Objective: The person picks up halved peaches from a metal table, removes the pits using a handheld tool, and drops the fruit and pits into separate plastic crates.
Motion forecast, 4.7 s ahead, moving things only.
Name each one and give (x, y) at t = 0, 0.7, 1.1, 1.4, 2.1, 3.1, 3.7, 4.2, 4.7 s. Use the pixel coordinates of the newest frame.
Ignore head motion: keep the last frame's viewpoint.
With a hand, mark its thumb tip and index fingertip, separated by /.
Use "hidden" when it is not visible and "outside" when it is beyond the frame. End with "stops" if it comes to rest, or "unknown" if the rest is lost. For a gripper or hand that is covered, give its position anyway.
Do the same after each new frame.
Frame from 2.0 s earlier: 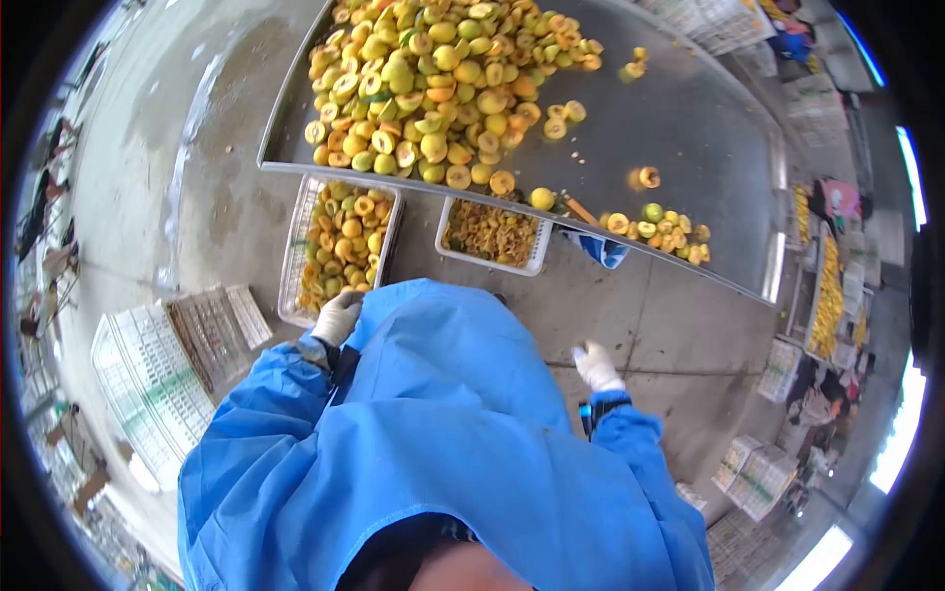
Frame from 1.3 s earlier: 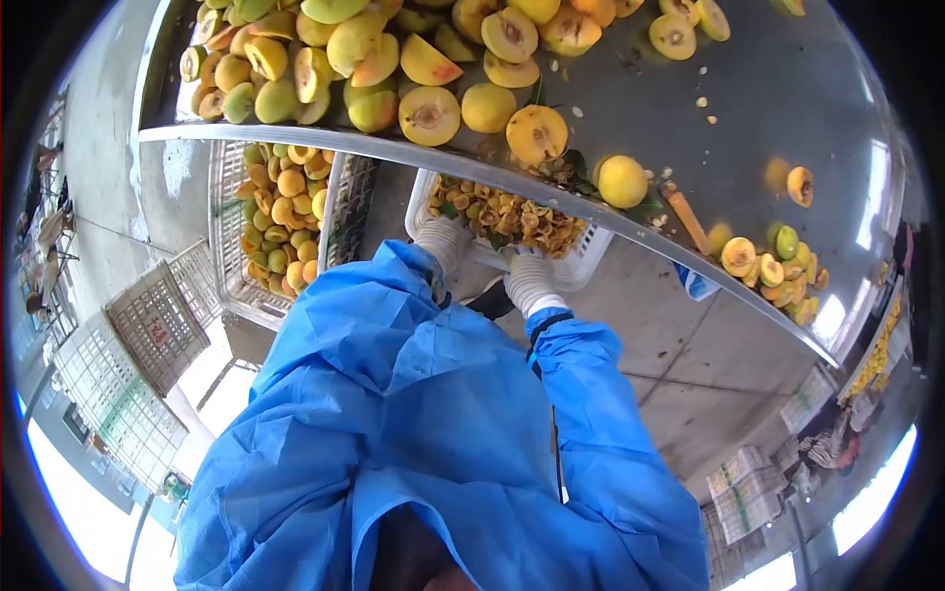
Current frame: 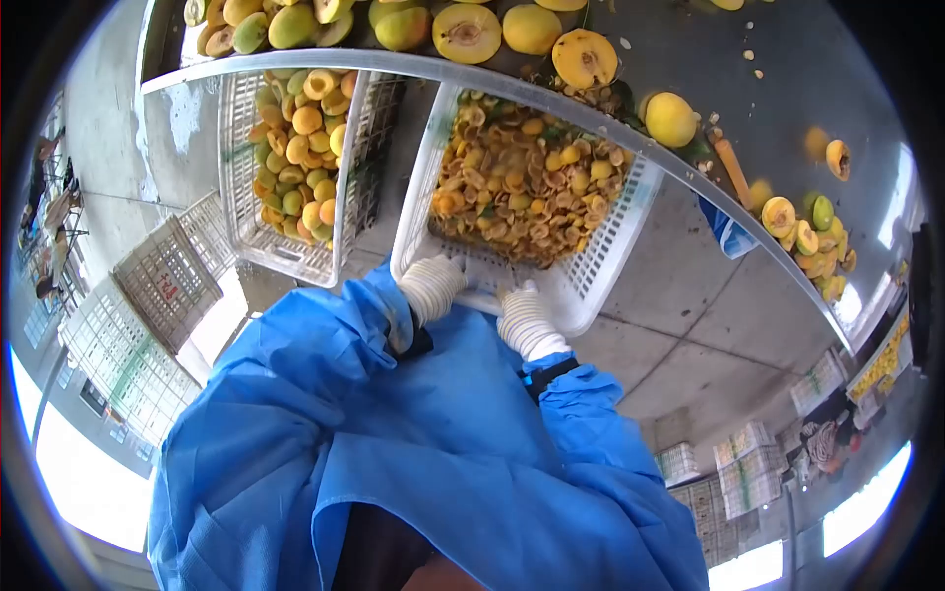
white plastic crate of peach pits: (524, 199) (534, 162) (543, 169) (563, 162) stops
wooden-handled pitting tool: (732, 170) (732, 170) (732, 170) (732, 170) (732, 170) (729, 145) (620, 331) (623, 325) (589, 278)
yellow peach half: (670, 120) (670, 120) (670, 120) (670, 120) (675, 124) (589, 137) (569, 217) (547, 250) (570, 239)
left hand: (441, 301)/(463, 289) (477, 184)/(492, 173) (504, 195)/(521, 176) (641, 92)/(688, 84) (682, 148)/(703, 145) (529, 155)/(630, 116) (526, 260)/(599, 216) (488, 314)/(554, 259) (545, 290)/(591, 233)
right hand: (504, 312)/(503, 304) (531, 210)/(525, 191) (591, 340)/(592, 340) (536, 330)/(535, 328) (557, 285)/(556, 283) (726, 162)/(742, 148) (596, 345)/(629, 304) (600, 339)/(627, 306) (574, 293)/(599, 273)

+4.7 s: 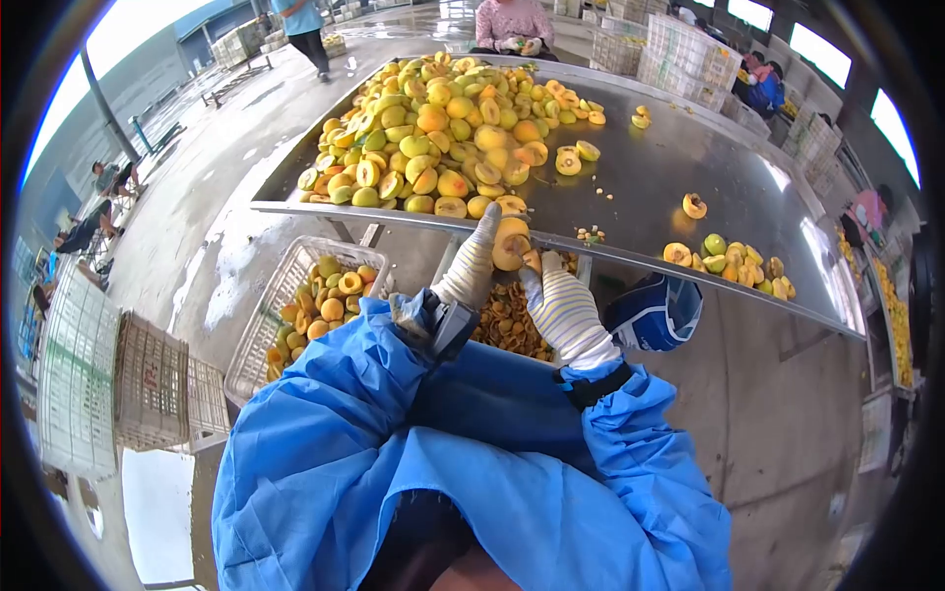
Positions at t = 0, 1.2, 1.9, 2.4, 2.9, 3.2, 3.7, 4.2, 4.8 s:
wooden-handled pitting tool: (532, 262) (504, 262) (520, 262) (549, 281) (545, 295) (547, 292) (533, 272) (508, 236) (506, 250)
yellow-green peach half: (450, 208) (450, 208) (450, 208) (450, 208) (450, 208) (449, 200) (448, 184) (452, 211) (482, 224)
left hand: (491, 204)/(516, 223) (496, 205)/(511, 210) (515, 209)/(531, 221) (510, 232)/(506, 230) (376, 229)/(374, 216) (455, 203)/(434, 185) (454, 190)/(440, 171) (428, 191)/(451, 193) (465, 210)/(488, 215)
right hand: (526, 272)/(539, 265) (515, 244)/(496, 267) (528, 246)/(510, 271) (539, 286)/(548, 285) (544, 305)/(543, 270) (539, 306)/(547, 275) (525, 283)/(530, 262) (504, 241)/(501, 240) (494, 261)/(507, 254)

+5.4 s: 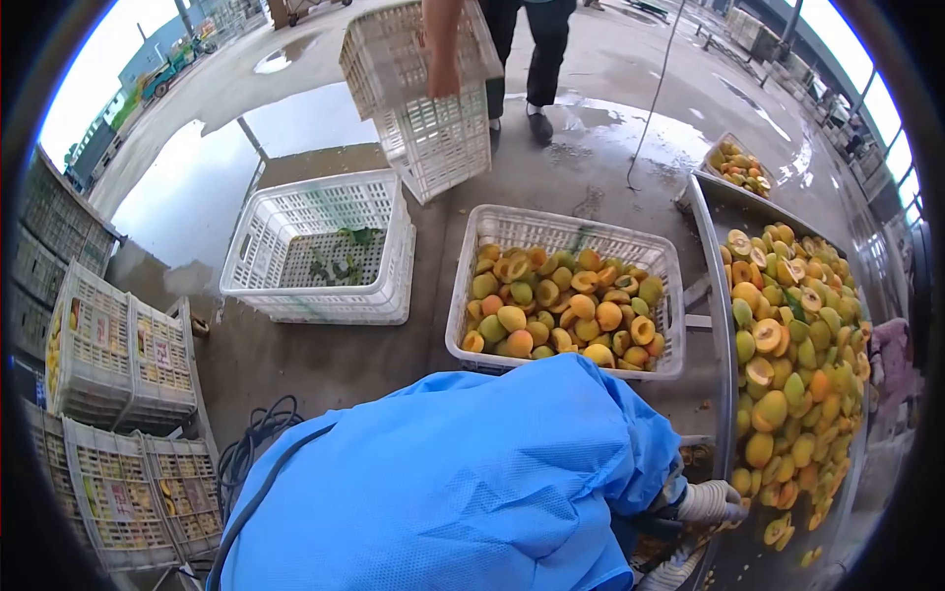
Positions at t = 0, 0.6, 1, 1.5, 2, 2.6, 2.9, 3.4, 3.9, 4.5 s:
wooden-handled pitting tool: hidden hidden hidden hidden (700, 534) (693, 541) (695, 540) (682, 535) (685, 538) (684, 547)
yellow-green peach half: (736, 517) (741, 512) (741, 514) (731, 520) (721, 526) (710, 534) (710, 536) (698, 522) (709, 532) (705, 537)
left hand: (743, 515)/(734, 521) (739, 520)/(732, 522) (739, 522)/(730, 525) (731, 517)/(727, 526) (745, 511)/(735, 520) (735, 527)/(720, 532) (733, 530)/(719, 534) (735, 512)/(709, 521) (742, 520)/(724, 527) (735, 528)/(715, 535)
right hand: (688, 524)/(696, 515) (686, 527)/(696, 517) (679, 542)/(684, 534) (678, 540)/(672, 529) (697, 537)/(694, 523) (689, 546)/(681, 531) (692, 545)/(677, 534) (683, 536)/(683, 522) (678, 539)/(682, 534) (678, 552)/(684, 537)

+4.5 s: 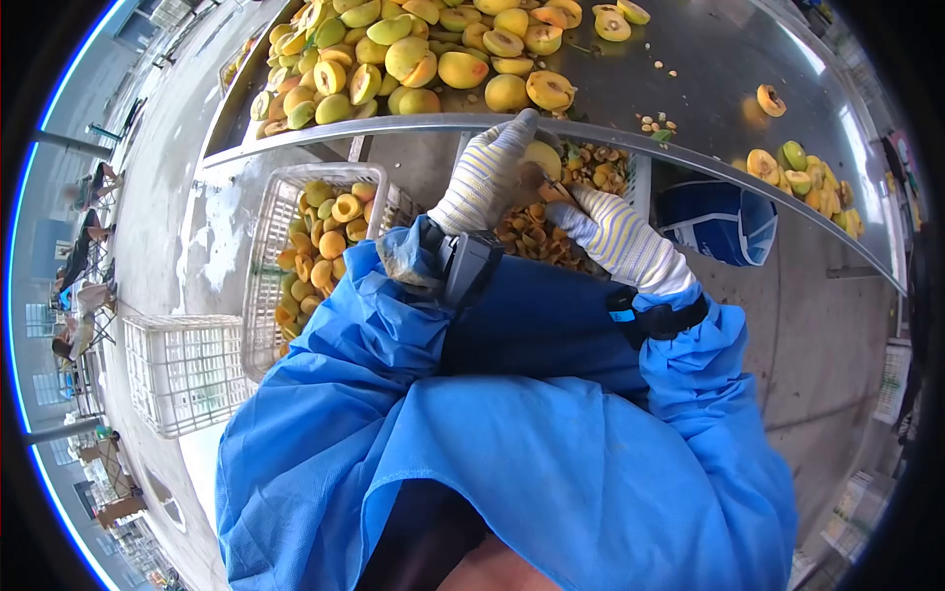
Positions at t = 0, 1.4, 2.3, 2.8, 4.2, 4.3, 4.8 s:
wooden-handled pitting tool: (554, 192) (543, 187) (588, 146) (572, 170) (605, 180) (599, 188) (612, 203)
yellow-green peach half: (539, 163) (533, 154) (528, 138) (554, 144) hidden hidden hidden
left hand: (528, 114)/(548, 140) (507, 99)/(545, 127) (468, 86)/(532, 100) (509, 103)/(560, 114) (585, 201)/(578, 178) (585, 196)/(573, 186) (557, 189)/(535, 181)
right hand: (550, 210)/(545, 187) (539, 195)/(536, 231) (587, 175)/(588, 181) (549, 180)/(559, 156) (601, 213)/(615, 189) (594, 212)/(615, 195) (623, 177)/(605, 141)

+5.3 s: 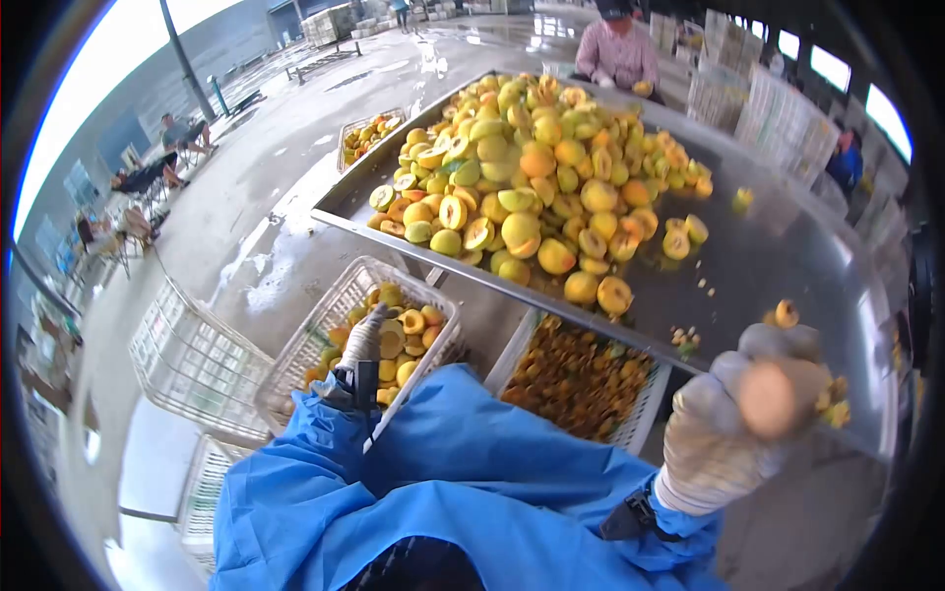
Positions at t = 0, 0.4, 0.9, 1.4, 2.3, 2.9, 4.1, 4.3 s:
wooden-handled pitting tool: (771, 396) (848, 438) (862, 389) (815, 396) (744, 400) (614, 345) (601, 363) (603, 365)
pale green peach half: hidden hidden hidden hidden (514, 180) (589, 321) (609, 336) (610, 342)
left hand: (383, 303)/(395, 310) (348, 335)/(348, 339) (373, 346)/(360, 342) (411, 255)/(404, 238) (525, 183)/(510, 165) (564, 276)/(600, 290) (606, 304)/(618, 319) (613, 308)/(621, 325)
right hand: (815, 394)/(810, 328) (859, 393)/(861, 393) (866, 376)/(873, 343) (861, 349)/(865, 338) (782, 387)/(766, 369) (604, 362)/(619, 336) (593, 370)/(592, 367) (604, 370)/(592, 374)

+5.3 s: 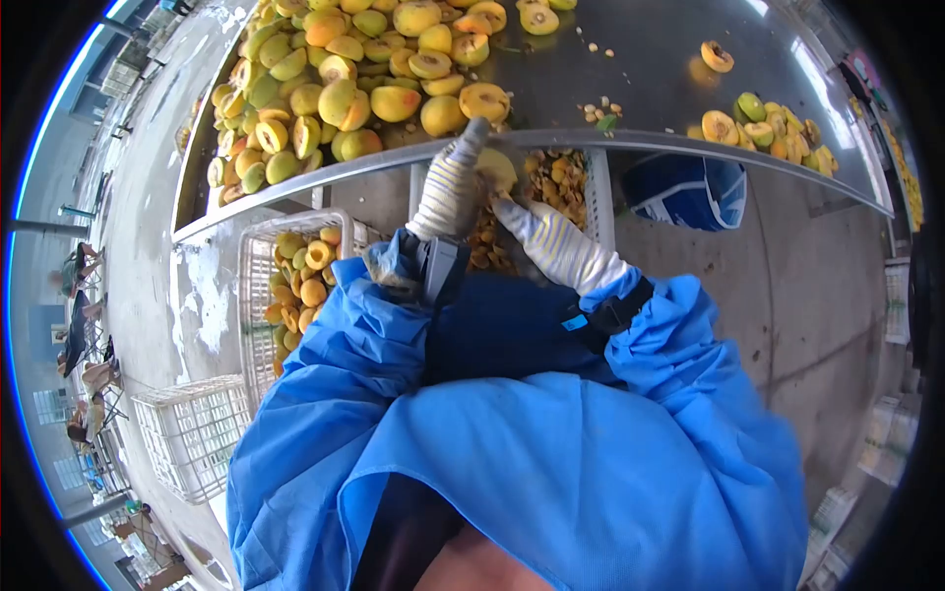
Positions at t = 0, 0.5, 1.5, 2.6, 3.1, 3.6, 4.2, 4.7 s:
wooden-handled pitting tool: (501, 197) (505, 211) (566, 195) (512, 193) (495, 173) (469, 197) (478, 198) (467, 215)
orange-yellow peach half: (340, 102) (340, 102) (340, 102) (305, 110) (459, 156) stops
left hand: (473, 124)/(499, 143) (473, 124)/(494, 130) (431, 163)/(426, 154) (255, 107)/(278, 83) (407, 134)/(448, 112) (418, 129)/(451, 128) (435, 132)/(455, 133) (431, 123)/(466, 125)
right hand: (496, 196)/(499, 229) (508, 185)/(500, 240) (564, 211)/(551, 170) (503, 217)/(508, 181) (486, 195)/(502, 157) (463, 226)/(467, 190) (466, 218)/(480, 186) (477, 194)/(460, 233)

